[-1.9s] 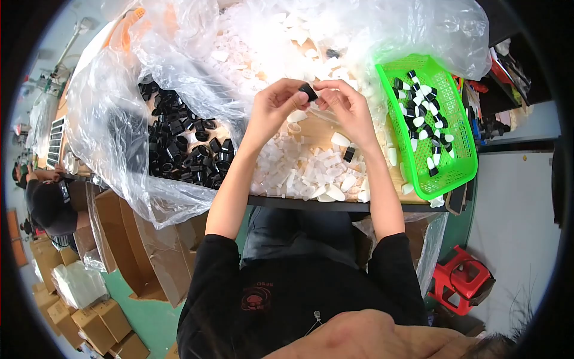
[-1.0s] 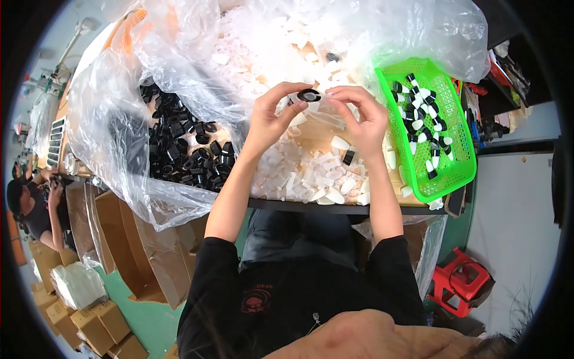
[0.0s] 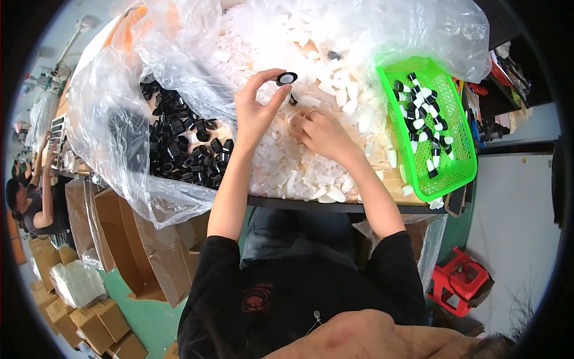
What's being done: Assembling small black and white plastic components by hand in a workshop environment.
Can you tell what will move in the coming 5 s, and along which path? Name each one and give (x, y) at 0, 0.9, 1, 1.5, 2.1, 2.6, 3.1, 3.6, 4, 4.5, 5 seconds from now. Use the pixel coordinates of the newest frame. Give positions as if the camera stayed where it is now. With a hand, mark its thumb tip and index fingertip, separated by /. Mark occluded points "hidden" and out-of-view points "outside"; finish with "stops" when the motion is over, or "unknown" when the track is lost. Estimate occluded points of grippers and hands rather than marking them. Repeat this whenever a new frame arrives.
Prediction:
black oval plastic cap: (286, 78) (303, 94) (304, 96) (313, 98) (428, 95) hidden hidden hidden hidden hidden hidden
black oval plastic cap: hidden hidden hidden hidden hidden (242, 94) (304, 95) (306, 95) (307, 97) (309, 98) (312, 96)
white plastic tip: hidden hidden hidden hidden hidden hidden (340, 89) (312, 102) (312, 104) (318, 98) (322, 99)
left hand: (287, 88)/(281, 74) (299, 100)/(299, 87) (305, 105)/(307, 92) (305, 100)/(312, 90) (207, 129)/(210, 121) (236, 93)/(236, 90) (305, 103)/(306, 87) (306, 108)/(308, 89) (305, 108)/(310, 90) (310, 110)/(309, 91) (301, 99)/(302, 84)
right hand: (298, 130)/(298, 124) (321, 102)/(317, 99) (319, 103)/(316, 100) (314, 103)/(313, 94) (420, 91)/(425, 77) (330, 92)/(326, 84) (338, 93)/(337, 86) (319, 107)/(321, 93) (314, 108)/(317, 98) (317, 100)/(322, 95) (309, 106)/(329, 86)

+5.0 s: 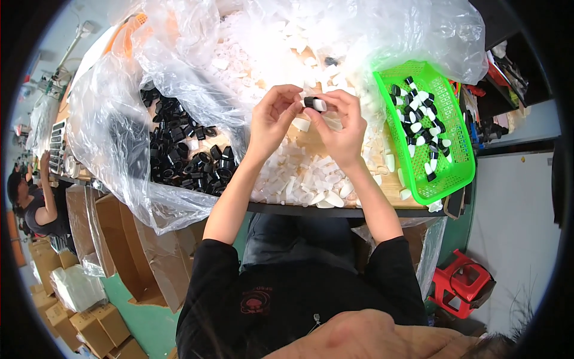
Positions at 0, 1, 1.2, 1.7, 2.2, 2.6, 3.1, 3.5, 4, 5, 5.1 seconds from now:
black oval plastic cap: (310, 102) (314, 98) (313, 99) (308, 101) (292, 90) (304, 100) (305, 101) (307, 105) (249, 72) (295, 92) (294, 92)
white plastic tip: (320, 105) (303, 103) (302, 103) (298, 107) hidden hidden hidden hidden hidden hidden hidden
translucent plastic insert: hidden hidden hidden hidden hidden (319, 100) (309, 105) (309, 106) hidden hidden hidden
left hand: (300, 105)/(300, 90) (296, 102)/(296, 107) (297, 101)/(299, 106) (303, 107)/(302, 107) (289, 100)/(286, 82) (300, 108)/(301, 92) (304, 111)/(304, 95) (305, 113)/(307, 98) (255, 80)/(247, 68) (290, 96)/(291, 87) (287, 94)/(291, 87)
right hand: (308, 112)/(327, 92) (317, 103)/(312, 98) (316, 104)/(311, 99) (312, 109)/(308, 106) (296, 145)/(298, 138) (326, 105)/(331, 101) (318, 112)/(316, 108) (317, 111)/(314, 106) (302, 100)/(296, 97) (314, 102)/(304, 95) (316, 102)/(305, 93)

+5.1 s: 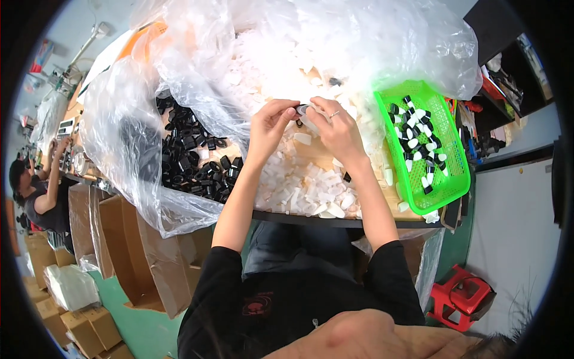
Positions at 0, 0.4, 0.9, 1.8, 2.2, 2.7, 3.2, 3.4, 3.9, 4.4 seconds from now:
black oval plastic cap: hidden hidden hidden hidden (285, 97) (309, 112) (309, 113) (310, 115) (308, 113) (315, 108)
white plastic tip: hidden hidden hidden hidden (334, 97) (321, 115) (318, 116) (320, 117) (319, 116) (305, 112)
left hand: (295, 110)/(299, 105) (297, 114)/(299, 108) (300, 115)/(303, 109) (214, 141)/(212, 139) (277, 100)/(281, 89) (302, 112)/(308, 104) (301, 113)/(307, 105) (303, 115)/(309, 107) (301, 113)/(306, 104) (298, 112)/(299, 104)
right hand: (321, 119)/(312, 111) (311, 120)/(308, 113) (308, 117)/(307, 110) (370, 101)/(370, 94) (331, 108)/(331, 101) (319, 117)/(319, 111) (316, 118)/(317, 112) (316, 118)/(318, 111) (309, 119)/(318, 105) (314, 118)/(322, 111)

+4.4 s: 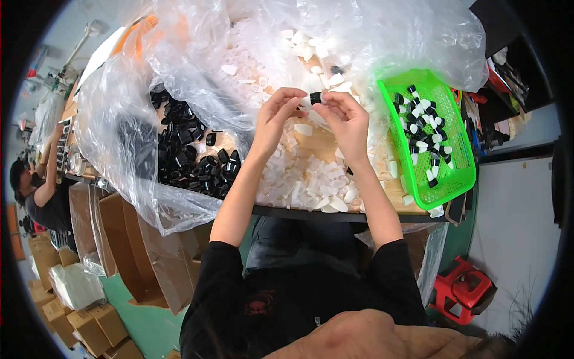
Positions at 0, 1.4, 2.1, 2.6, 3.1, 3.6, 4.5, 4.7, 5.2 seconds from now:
white plastic tip: (305, 101) (303, 103) (299, 115) (304, 106) (301, 108) (303, 110) (300, 108) (301, 107) (308, 105)
left hand: (298, 102)/(299, 93) (304, 104)/(305, 103) (296, 99)/(310, 107) (307, 108)/(307, 103) (307, 105)/(307, 99) (312, 114)/(313, 104) (308, 111)/(310, 98) (306, 109)/(309, 99) (303, 107)/(309, 104)

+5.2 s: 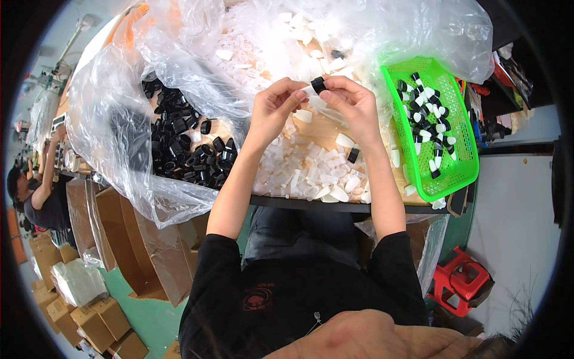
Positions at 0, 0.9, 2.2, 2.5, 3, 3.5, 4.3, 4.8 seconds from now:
black oval plastic cap: (318, 85) (286, 75) (309, 94) (289, 77) (260, 65) (281, 74) (292, 77) (371, 55)
left hand: (303, 93)/(309, 89) (282, 79)/(283, 69) (311, 104)/(310, 86) (295, 87)/(289, 74) (266, 70)/(257, 62) (283, 83)/(279, 67) (289, 82)/(291, 73) (250, 93)/(248, 85)
right hand: (322, 96)/(321, 85) (306, 117)/(307, 110) (325, 100)/(317, 97) (332, 89)/(329, 80) (284, 89)/(278, 82) (308, 72)/(298, 65) (294, 79)/(294, 74) (379, 55)/(382, 52)

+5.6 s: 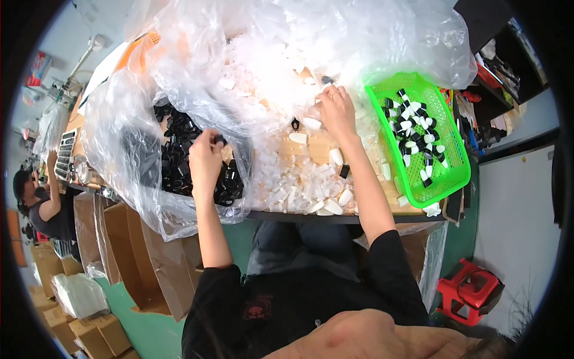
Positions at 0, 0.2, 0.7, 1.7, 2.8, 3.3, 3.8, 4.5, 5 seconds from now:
black oval plastic cap: (219, 139) (258, 109) (292, 102) (289, 102) (293, 102) (296, 99) (294, 100) (292, 105) (276, 95)
white plastic tip: hidden (319, 89) (303, 99) (294, 103) (282, 106) (286, 104) (286, 106) hidden hidden
left hand: (219, 145)/(215, 134) (252, 115)/(254, 103) (287, 107)/(288, 95) (282, 107)/(279, 97) (286, 107)/(286, 106) (280, 102)/(283, 103) (286, 105)/(285, 108) (289, 105)/(288, 102) (271, 99)/(275, 87)
right hand: (325, 106)/(319, 99) (318, 94)/(320, 89) (300, 102)/(305, 97) (291, 110)/(301, 101) (299, 105)/(297, 100) (304, 102)/(299, 98) (300, 105)/(295, 101) (298, 111)/(295, 110) (290, 131)/(289, 130)

